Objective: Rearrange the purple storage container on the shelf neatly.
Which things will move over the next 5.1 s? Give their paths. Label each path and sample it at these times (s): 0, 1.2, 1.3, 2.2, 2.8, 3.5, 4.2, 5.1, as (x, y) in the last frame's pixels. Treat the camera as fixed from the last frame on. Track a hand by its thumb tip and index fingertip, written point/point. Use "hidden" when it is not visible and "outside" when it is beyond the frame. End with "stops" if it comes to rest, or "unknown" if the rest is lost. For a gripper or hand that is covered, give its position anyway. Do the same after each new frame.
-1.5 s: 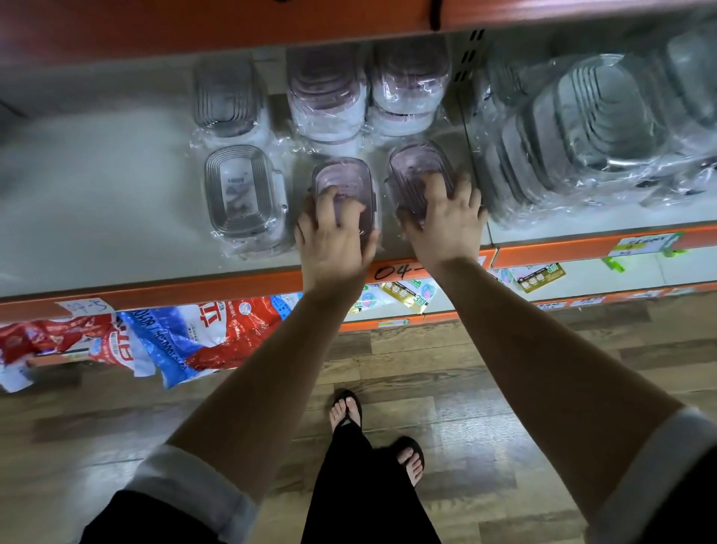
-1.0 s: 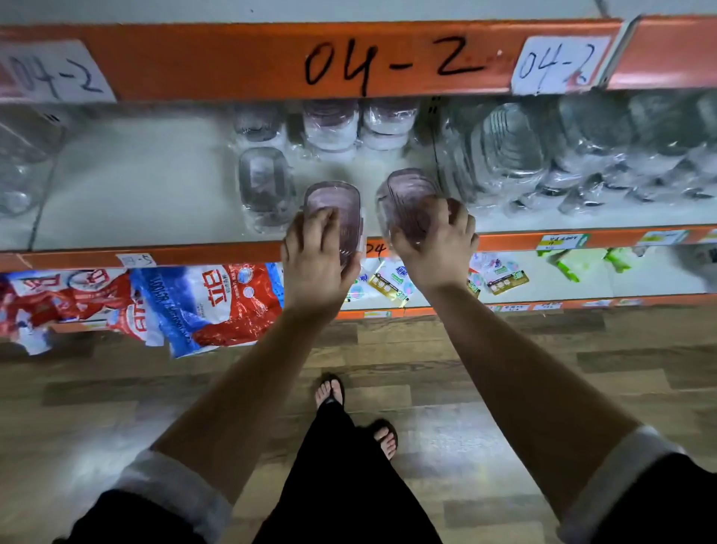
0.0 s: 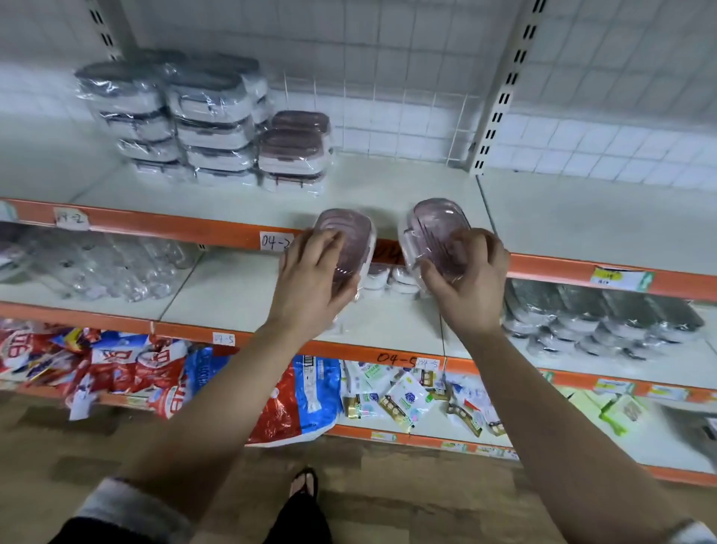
purple-lidded storage container: (342, 249) (315, 135) (311, 115) (311, 107) (302, 99) stops
purple-lidded storage container: (438, 241) (380, 188) (379, 189) (380, 188) (381, 190) (287, 122) (286, 126) (292, 126)
left hand: (353, 277)/(335, 242) (322, 147)/(308, 120) (319, 127)/(302, 98) (302, 111)/(316, 96) (300, 136)/(302, 128) (271, 191)/(269, 203) (272, 190)/(271, 200) (375, 335)/(371, 326)
right hand: (426, 261)/(451, 242) (363, 199)/(390, 192) (366, 204)/(389, 189) (368, 205)/(389, 187) (367, 204)/(390, 187) (280, 139)/(298, 116) (290, 132)/(301, 109) (431, 309)/(432, 303)

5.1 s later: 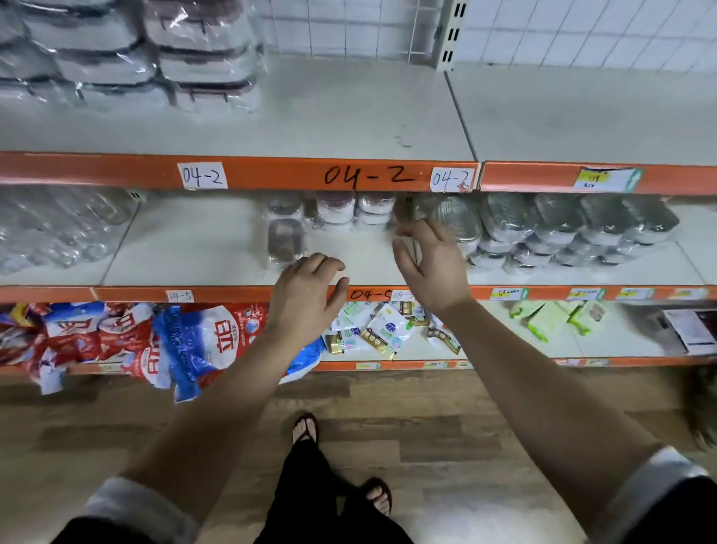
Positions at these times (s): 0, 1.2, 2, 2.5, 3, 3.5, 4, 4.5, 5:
purple-lidded storage container: (335, 202) (336, 193) (338, 274) (332, 233) (283, 145) (308, 113) (316, 81) (310, 59) (307, 77)
purple-lidded storage container: (376, 201) (377, 192) (401, 265) (438, 224) (396, 144) (392, 109) (387, 102) (391, 101) (388, 109)
left hand: (341, 280)/(336, 271) (354, 207)/(328, 185) (353, 301)/(328, 287) (347, 274)/(313, 254) (283, 162)/(274, 126) (312, 122)/(301, 99) (327, 85)/(323, 64) (310, 66)/(314, 49) (300, 120)/(300, 112)
right hand: (400, 244)/(402, 237) (364, 204)/(386, 185) (392, 287)/(406, 268) (430, 263)/(448, 237) (396, 163)/(402, 143) (386, 128)/(403, 122) (376, 112)/(402, 109) (376, 113)/(401, 107) (376, 131)/(397, 108)

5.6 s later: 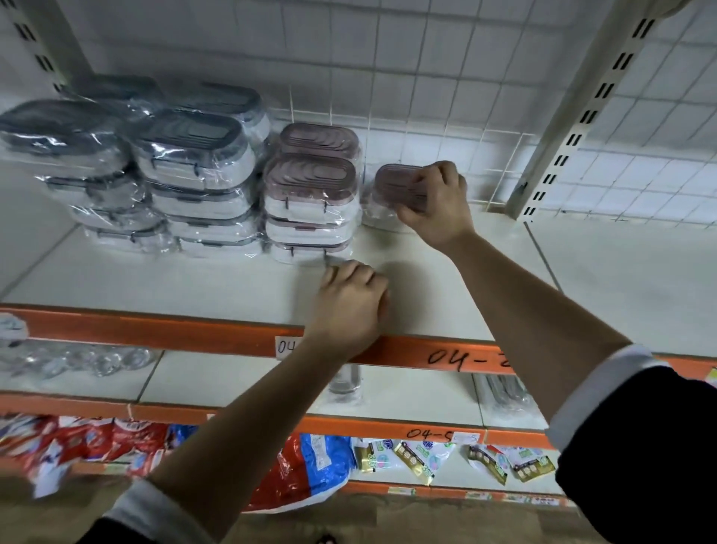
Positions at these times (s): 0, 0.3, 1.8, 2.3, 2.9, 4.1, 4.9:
purple-lidded storage container: (410, 351) (410, 351) (410, 351) (410, 351) (398, 326) (471, 504) (420, 286)
purple-lidded storage container: (448, 354) (448, 354) (448, 354) (448, 354) (433, 334) (562, 505) (529, 320)
left hand: (381, 291)/(375, 291) (383, 296)/(378, 291) (435, 450)/(430, 423) (406, 385)/(401, 362) (406, 332)/(389, 316) (466, 518)/(434, 493) (410, 305)/(418, 266)
right hand: (399, 212)/(417, 187) (386, 194)/(397, 173) (489, 438)/(485, 416) (436, 389)/(439, 363) (420, 336)/(435, 329) (521, 502)/(533, 464) (546, 331)/(528, 308)

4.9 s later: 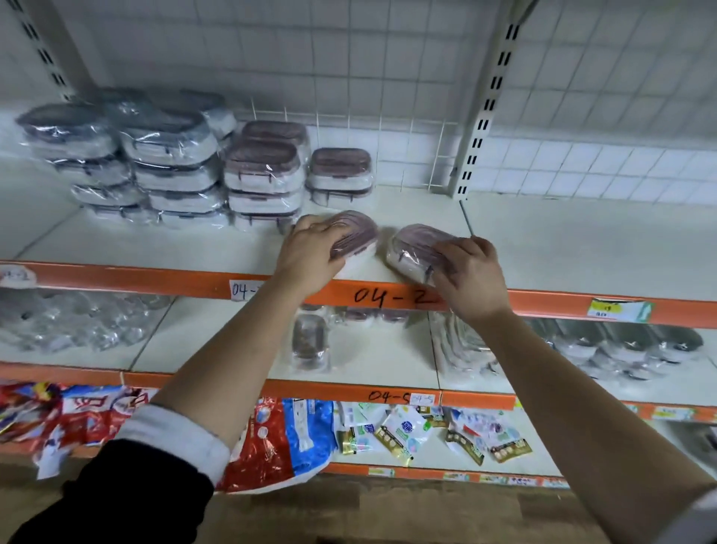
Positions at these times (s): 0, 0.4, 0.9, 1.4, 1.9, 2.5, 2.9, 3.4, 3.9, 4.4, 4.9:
purple-lidded storage container: (345, 237) (344, 213) (342, 209) (336, 223) stops
purple-lidded storage container: (422, 254) (411, 240) (409, 238) (409, 212) (336, 195) stops
left hand: (340, 254)/(348, 224) (351, 229)/(339, 211) (333, 219)/(333, 203) (316, 239)/(317, 225) (302, 246)/(303, 242) (302, 248)/(303, 244) (318, 279)/(319, 262) (353, 364)/(352, 334) (365, 368)/(360, 338) (366, 336)/(357, 312) (372, 329)/(364, 307)
right hand: (441, 265)/(436, 254) (405, 253)/(424, 240) (406, 252)/(426, 238) (400, 229)/(425, 219) (340, 201)/(346, 189) (344, 205)/(350, 185) (403, 254)/(408, 235) (439, 352)/(436, 338) (396, 372)/(405, 348) (384, 339)/(390, 313) (386, 334)/(399, 324)

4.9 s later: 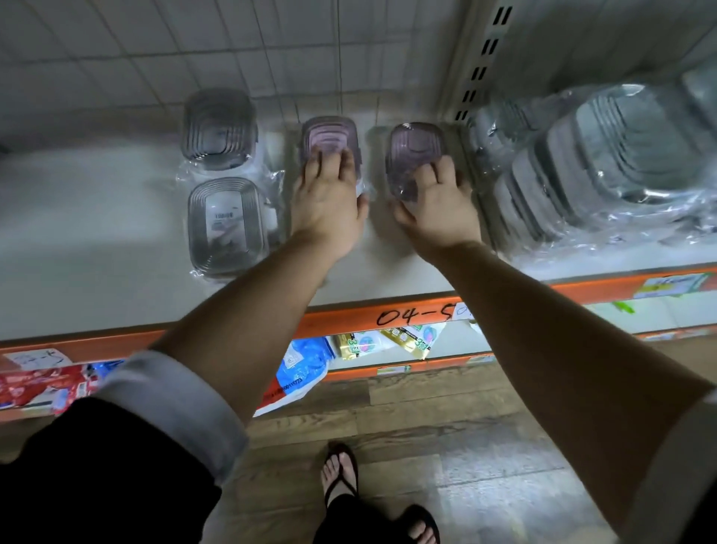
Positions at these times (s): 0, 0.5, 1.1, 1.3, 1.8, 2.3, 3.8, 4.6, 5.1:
purple-lidded storage container: (330, 151) (358, 249) hidden hidden hidden hidden hidden hidden hidden
purple-lidded storage container: (416, 159) (447, 245) outside hidden hidden hidden hidden hidden hidden
left hand: (363, 193)/(341, 149) (385, 267)/(364, 237) (443, 439)/(398, 376) unknown
right hand: (393, 200)/(416, 176) (413, 275)/(445, 257) (565, 421)/(589, 339) outside unknown

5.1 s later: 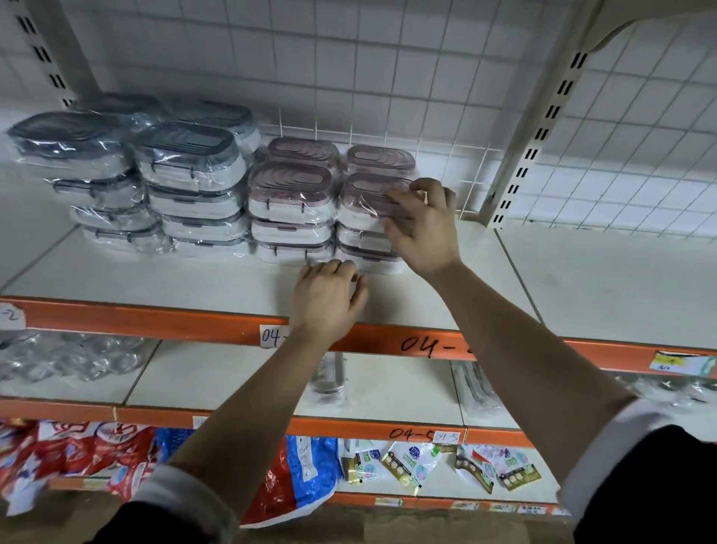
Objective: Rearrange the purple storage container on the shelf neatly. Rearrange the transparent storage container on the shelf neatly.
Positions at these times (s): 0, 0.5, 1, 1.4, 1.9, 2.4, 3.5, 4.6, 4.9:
transparent storage container: (507, 367) (507, 367) (507, 367) (507, 367) (507, 367) (510, 362) (532, 413) (514, 311) (473, 271)
transparent storage container: (562, 368) (562, 368) (562, 368) (562, 368) (562, 368) (562, 368) (604, 412) (672, 349) (600, 297)
left hand: (357, 277)/(348, 284) (358, 280)/(350, 282) (392, 296)/(387, 292) (530, 381)/(521, 370) (568, 449)/(555, 426) (543, 394)/(515, 360) (564, 447)/(542, 427) (547, 343)/(517, 316) (476, 299)/(481, 273)
right hand: (384, 221)/(388, 193) (383, 215)/(388, 185) (477, 267)/(485, 243) (622, 352)/(620, 336) (626, 433)/(621, 414) (576, 400)/(577, 376) (597, 433)/(604, 421) (696, 365)/(676, 342) (629, 324)/(596, 303)

